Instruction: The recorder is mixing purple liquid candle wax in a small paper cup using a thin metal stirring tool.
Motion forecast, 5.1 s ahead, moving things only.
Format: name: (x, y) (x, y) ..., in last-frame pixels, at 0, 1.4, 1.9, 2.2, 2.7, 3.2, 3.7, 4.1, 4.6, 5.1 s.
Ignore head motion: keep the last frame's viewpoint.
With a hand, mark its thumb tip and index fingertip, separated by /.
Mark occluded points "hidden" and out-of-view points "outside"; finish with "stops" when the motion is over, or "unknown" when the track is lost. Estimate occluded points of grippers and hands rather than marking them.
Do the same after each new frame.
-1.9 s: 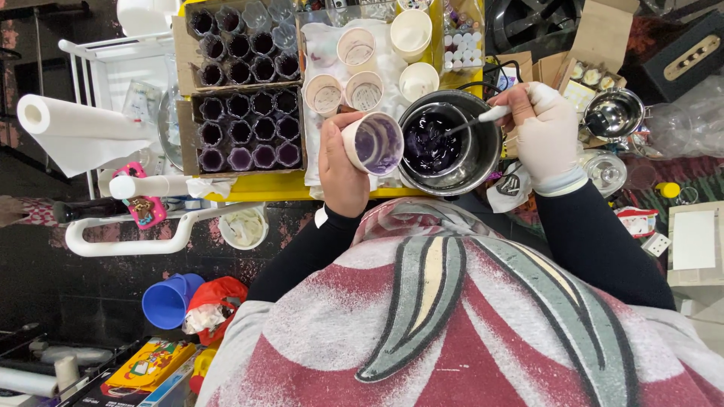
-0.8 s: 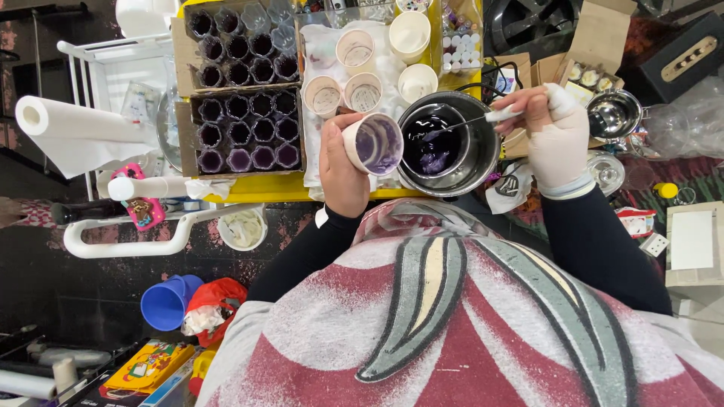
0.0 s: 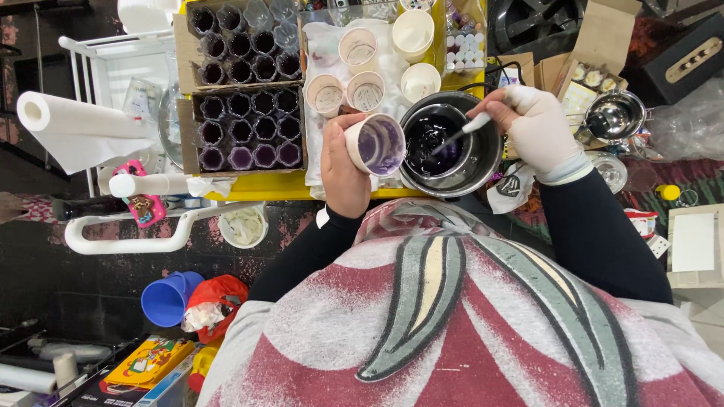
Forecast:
thin metal stirring tool with white grip: (465, 130) (491, 129) (492, 130) (501, 137) (506, 132) (486, 137) (493, 145) (492, 132) (488, 146) (484, 145)
right hand: (488, 105)/(478, 110) (532, 113)/(521, 105) (522, 135)/(521, 112) (534, 144)/(534, 125) (561, 126)/(561, 107) (523, 113)/(532, 83) (520, 131)/(519, 106) (529, 125)/(527, 107) (523, 148)/(519, 138) (517, 149)/(509, 136)

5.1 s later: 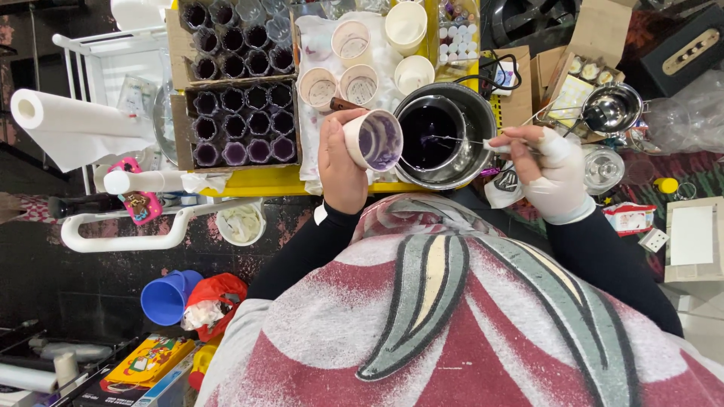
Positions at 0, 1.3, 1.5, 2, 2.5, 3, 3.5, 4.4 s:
paper cup with purple wax residue: (373, 139) (372, 140) (371, 139) (373, 140) (382, 132) (400, 140) (405, 144) (394, 137)
thin metal stirring tool with white grip: (482, 142) (487, 134) (494, 137) (516, 131) (531, 122) (464, 149) (465, 149) (467, 166)
left hand: (331, 122)/(359, 114) (330, 124)/(358, 115) (329, 124)/(357, 115) (331, 123)/(360, 115) (341, 117)/(369, 107) (366, 109)/(394, 111) (364, 113)/(398, 112) (348, 120)/(379, 106)
right hand: (515, 146)/(508, 133) (516, 113)/(525, 91) (525, 112)/(534, 92) (553, 100)/(566, 86) (595, 134)/(600, 114) (491, 213)/(496, 184) (480, 196)/(498, 189) (526, 200)/(514, 183)

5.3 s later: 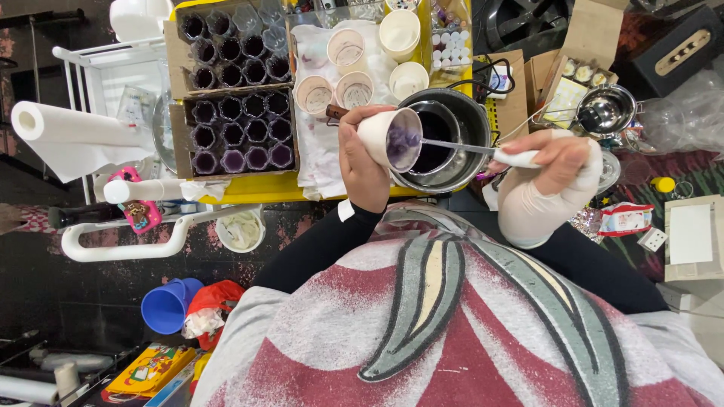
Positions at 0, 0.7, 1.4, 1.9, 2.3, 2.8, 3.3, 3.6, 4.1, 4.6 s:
paper cup with purple wax residue: (391, 139) (355, 142) (358, 143) (362, 142) stops
thin metal stirring tool with white grip: (484, 150) (445, 168) (475, 137) (476, 167) (498, 150) (486, 144) (473, 143) (481, 136) (495, 152) (457, 150)
left hand: (344, 129)/(376, 112) (307, 140)/(335, 120) (312, 138)/(339, 122) (314, 135)/(345, 119) stops
right hand: (584, 154)/(542, 159) (463, 181)/(460, 177) (507, 138)/(501, 147) (497, 158)/(495, 169) (529, 154)/(525, 162) (527, 138)/(514, 146) (497, 137)/(490, 141) (499, 143)/(502, 152) (523, 147)/(519, 155) (474, 148)/(470, 147)

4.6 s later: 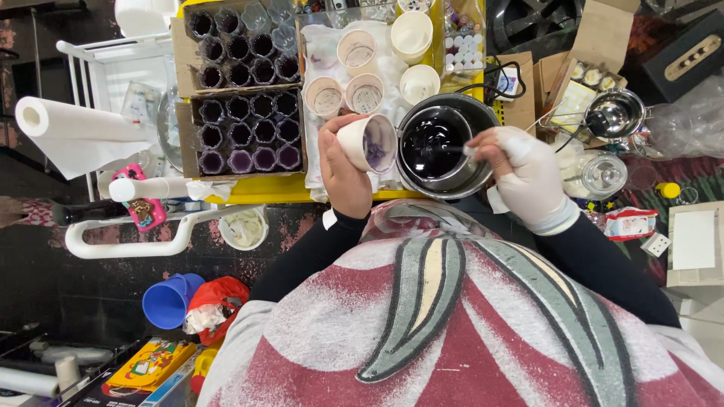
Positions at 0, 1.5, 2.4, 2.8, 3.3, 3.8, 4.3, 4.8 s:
paper cup with purple wax residue: (369, 142) (415, 131) (410, 160) (402, 166) (410, 161) stops
thin metal stirring tool with white grip: (462, 149) (486, 156) (467, 173) (449, 174) (453, 173) (446, 190) (462, 179) (460, 169)
left hand: (324, 134)/(353, 120) (378, 103)/(411, 97) (393, 118)/(427, 133) (376, 125)/(410, 134) (380, 123)/(414, 130) stops
right hand: (479, 147)/(475, 147) (527, 217)/(520, 191) (497, 220)/(502, 203) (495, 178)/(483, 184) (478, 239)/(483, 210) (486, 261)/(485, 224) (496, 249)/(498, 218) (488, 232)/(492, 203)

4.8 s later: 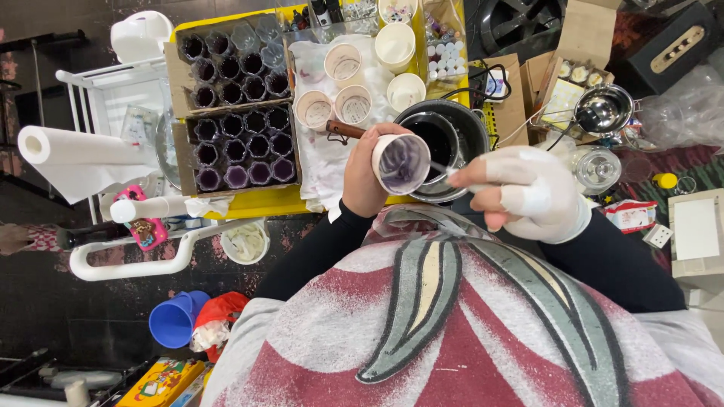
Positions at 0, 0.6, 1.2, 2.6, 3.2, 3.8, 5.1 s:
paper cup with purple wax residue: (400, 163) (403, 168) (404, 163) (410, 168) (399, 156) (397, 147) (354, 155)
thin metal stirring tool with white grip: (446, 171) (456, 162) (448, 177) (461, 150) (459, 154) (463, 169) (459, 142)
left hand: (370, 129)/(404, 133) (375, 131)/(406, 137) (373, 133)/(404, 135) (389, 130)/(416, 139) (365, 123)/(399, 124) (358, 124)/(389, 113) (312, 152)/(338, 133)
right hand: (476, 231)/(479, 202) (492, 214)/(491, 193) (466, 218)/(478, 203) (504, 165)/(499, 157) (534, 131)/(502, 148) (510, 203)/(509, 185) (480, 134)/(475, 147)

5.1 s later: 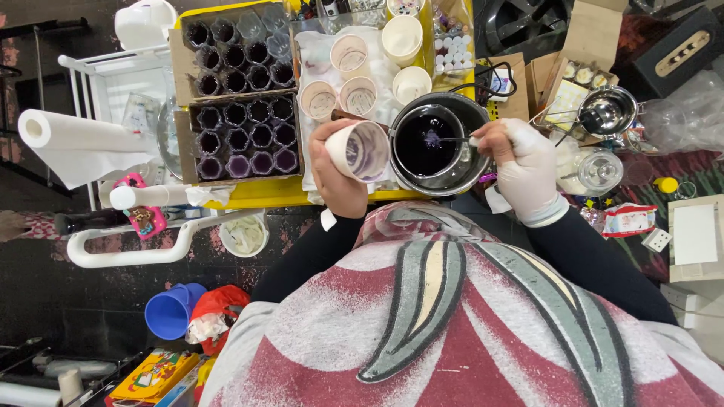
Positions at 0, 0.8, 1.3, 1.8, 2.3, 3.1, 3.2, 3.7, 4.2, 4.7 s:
paper cup with purple wax residue: (360, 150) (361, 156) (367, 154) (375, 149) (376, 151) (376, 150) (377, 150) (386, 146) (404, 156) (400, 153)
thin metal stirring tool with white grip: (466, 139) (467, 135) (473, 138) (496, 134) (485, 130) (507, 144) (505, 151) (546, 132) (463, 175) (426, 192)
left hand: (317, 146)/(344, 127) (318, 148)/(345, 131) (324, 145)/(353, 128) (331, 138)/(362, 123) (333, 139)/(362, 124) (335, 139)/(365, 124) (335, 138)/(366, 123) (344, 132)/(374, 117) (372, 117)/(412, 121) (362, 113)/(401, 118)
right hand: (488, 132)/(482, 145) (496, 111)/(486, 130) (505, 113)/(495, 131) (537, 121)/(532, 115) (515, 116)/(508, 112) (533, 122)/(538, 105) (530, 131)/(538, 113) (601, 120)/(602, 111) (496, 255)/(493, 216) (465, 254)/(443, 238)

